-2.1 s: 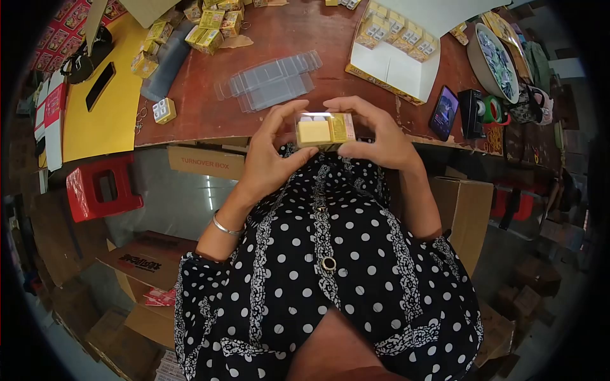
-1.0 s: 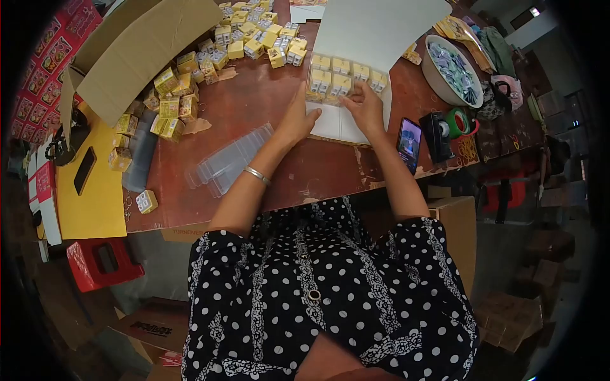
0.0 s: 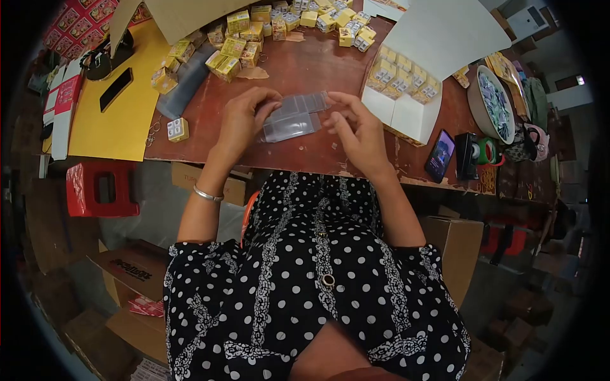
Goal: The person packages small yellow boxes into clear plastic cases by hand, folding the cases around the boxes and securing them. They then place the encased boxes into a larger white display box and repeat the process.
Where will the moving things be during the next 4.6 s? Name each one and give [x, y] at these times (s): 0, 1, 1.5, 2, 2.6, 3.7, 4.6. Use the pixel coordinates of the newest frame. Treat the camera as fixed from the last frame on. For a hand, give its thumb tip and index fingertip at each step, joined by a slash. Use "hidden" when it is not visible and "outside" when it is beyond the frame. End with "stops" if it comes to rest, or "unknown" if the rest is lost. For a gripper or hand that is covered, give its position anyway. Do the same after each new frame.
clear plastic folding case: [291, 115] [286, 148] [243, 162] [244, 158] [261, 161] [279, 162] [292, 166]
small yellow printed box: hidden hidden [230, 48] [245, 46] [313, 98] [300, 100] [284, 140]
left hand: [276, 108]/[274, 98] [278, 165]/[271, 138] [227, 168]/[231, 152] [234, 168]/[226, 150] [252, 169]/[246, 150] [269, 168]/[259, 148] [282, 172]/[275, 146]
right hand: [335, 115]/[331, 100] [303, 130]/[298, 133] [234, 54]/[245, 40] [242, 54]/[252, 30] [331, 90]/[337, 71] [309, 112]/[307, 83] [292, 141]/[293, 129]

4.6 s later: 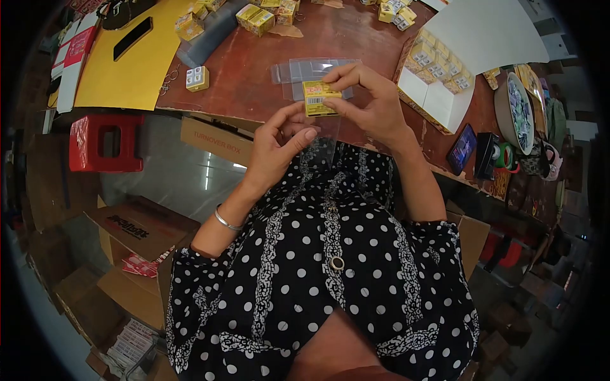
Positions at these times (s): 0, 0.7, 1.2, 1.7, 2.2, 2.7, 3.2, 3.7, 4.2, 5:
clear plastic folding case: [322, 130] [321, 129] [319, 171] [318, 180] [320, 182] [323, 180] [313, 147] [309, 146] [303, 122] [312, 127]
small yellow printed box: [321, 98] [320, 114] [319, 165] [318, 174] [320, 176] [323, 176] [300, 146] [306, 150] [300, 130] [313, 136]
yellow keychain toy with white keys: hidden hidden hidden hidden hidden hidden hidden [388, 7] [366, 6] [397, 61]
left hand: [313, 133]/[307, 104] [313, 130]/[304, 96] [312, 164]/[310, 149] [310, 173]/[310, 161] [317, 170]/[319, 161] [317, 178]/[323, 166] [298, 152]/[286, 114] [306, 154]/[305, 128] [298, 136]/[292, 109] [275, 135]/[300, 81]
right hand: [330, 101]/[334, 88] [338, 118]/[341, 90] [328, 165]/[330, 149] [329, 171]/[325, 162] [325, 167]/[327, 161] [332, 173]/[334, 166] [334, 159]/[331, 132] [374, 10]/[389, 4] [377, 16]/outside [396, 89]/[425, 44]

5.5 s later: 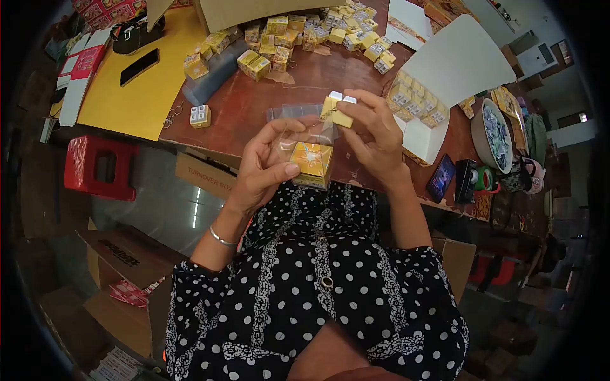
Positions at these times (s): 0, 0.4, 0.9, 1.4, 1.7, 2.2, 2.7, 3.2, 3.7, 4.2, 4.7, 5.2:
clear plastic folding case: [310, 156] [319, 170] [314, 164] [316, 172] [320, 208] [317, 222] [317, 226] [317, 227] [325, 213] [328, 195] [329, 197] [332, 199]
small yellow printed box: [311, 164] [318, 179] [313, 169] [315, 185] [320, 222] [317, 234] [317, 236] [316, 237] [323, 227] [326, 209] [328, 211] [330, 213]
yellow keychain toy with white keys: [339, 110] [348, 110] [337, 121] [316, 159] [321, 202] [317, 217] [317, 221] [317, 222] [325, 208] [327, 187] [329, 190] [332, 191]
left hand: [298, 167]/[303, 124] [309, 184]/[315, 142] [314, 170]/[304, 139] [313, 174]/[298, 132] [315, 208]/[315, 184] [312, 214]/[311, 201] [315, 212]/[314, 206] [312, 211]/[314, 206] [315, 215]/[319, 200] [316, 193]/[317, 178] [318, 195]/[319, 180] [321, 196]/[321, 181]
right hand: [346, 124]/[342, 104] [357, 124]/[363, 100] [341, 139]/[355, 113] [331, 159]/[338, 125] [329, 205]/[329, 186] [324, 216]/[325, 206] [324, 211]/[328, 207] [324, 210]/[328, 210] [344, 211]/[344, 202] [480, 194]/[478, 196] [474, 194]/[471, 195] [472, 203]/[470, 203]

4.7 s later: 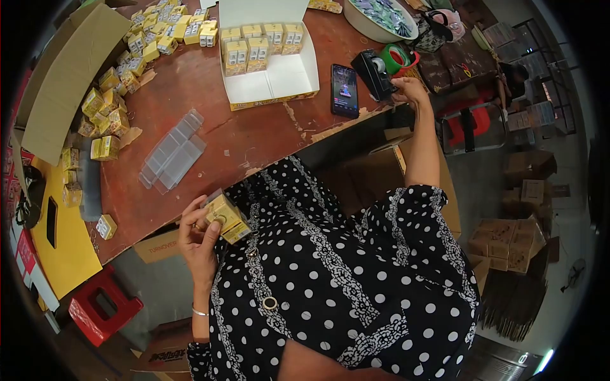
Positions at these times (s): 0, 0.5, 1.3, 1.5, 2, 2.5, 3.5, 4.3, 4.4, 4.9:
clear plastic folding case: [227, 216] [229, 216] [196, 188] [192, 190] [207, 195] [199, 192] [210, 201] [217, 201] [214, 196] [203, 180]
small yellow printed box: [235, 229] [238, 229] [208, 198] [212, 202] [221, 210] [214, 193] [209, 198] [215, 197] [211, 192] [207, 175]
yellow keychain toy with white keys: [221, 211] [224, 209] [192, 185] [189, 187] [199, 189] [187, 191] hidden hidden hidden [196, 195]
left hand: [215, 223]/[206, 211] [217, 223]/[208, 210] [205, 206]/[195, 195] [205, 205]/[195, 194] [211, 204]/[193, 191] [197, 208]/[166, 190] [216, 218]/[199, 193] [224, 218]/[205, 190] [221, 213]/[200, 186] [215, 198]/[184, 181]
right hand: [392, 80]/[390, 83] [396, 90]/[394, 91] [216, 184]/[210, 179] [208, 190]/[203, 185] [211, 177]/[205, 168] [220, 204]/[199, 161] [391, 80]/[391, 84] [397, 90]/[394, 93] [398, 91]/[398, 92] [239, 175]/[229, 171]

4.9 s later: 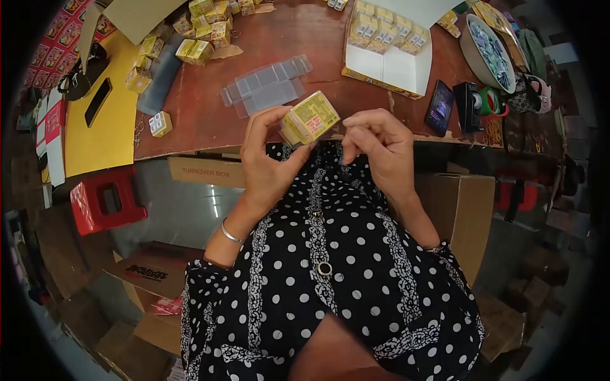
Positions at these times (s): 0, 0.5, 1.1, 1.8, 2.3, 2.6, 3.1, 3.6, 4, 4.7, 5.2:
clear plastic folding case: [309, 119] [311, 121] [310, 122] [340, 118] [345, 107] [361, 112] [436, 46] [401, 42] stops
small yellow printed box: [315, 116] [314, 116] [318, 121] [348, 123] [352, 104] [370, 122] [431, 50] [397, 48] stops
yellow keychain toy with white keys: [294, 130] [298, 135] [293, 127] [326, 110] [330, 112] [356, 100] [442, 43] [403, 37] stops
left hand: [309, 141]/[289, 111] [310, 145]/[288, 115] [308, 142]/[290, 111] [324, 135]/[333, 106] [338, 127]/[330, 90] [343, 123]/[359, 100] [354, 88]/[365, 55] [367, 56]/[352, 14] [259, 91]/[252, 68] [256, 85]/[243, 69] [259, 82]/[251, 72]
right hand: [354, 130]/[346, 121] [330, 123]/[338, 107] [336, 132]/[328, 84] [351, 82]/[330, 105] [403, 79]/[375, 89] [395, 78]/[371, 96] [439, 61]/[449, 48] [404, 51]/[415, 38] [421, 65]/[424, 55] [314, 82]/[312, 78] [308, 87]/[305, 77]

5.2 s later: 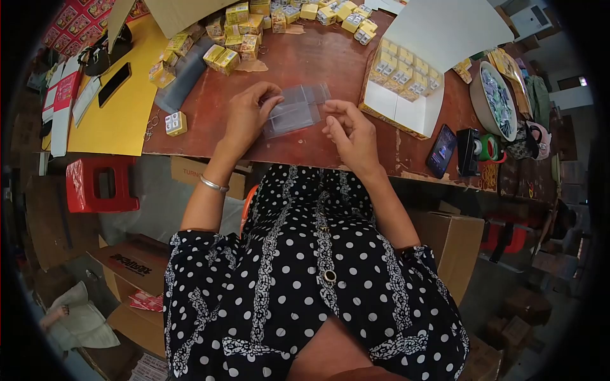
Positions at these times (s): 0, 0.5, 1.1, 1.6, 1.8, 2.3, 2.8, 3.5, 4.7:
clear plastic folding case: [294, 108] [300, 114] [309, 116] [317, 126] [321, 138] [311, 143] [301, 134] [302, 137] [192, 128]
left hand: [282, 104]/[276, 93] [298, 112]/[296, 93] [307, 131]/[308, 86] [304, 150]/[291, 103] [296, 164]/[287, 113] [306, 177]/[250, 92] [249, 123]/[242, 92] [297, 157]/[288, 112] [192, 145]/[183, 124]
right hand: [328, 119]/[327, 108] [317, 125]/[309, 111] [332, 127]/[321, 97] [334, 137]/[325, 129] [328, 153]/[320, 143] [321, 163]/[318, 150] [316, 151]/[314, 142] [316, 127]/[306, 123] [231, 69]/[223, 54]

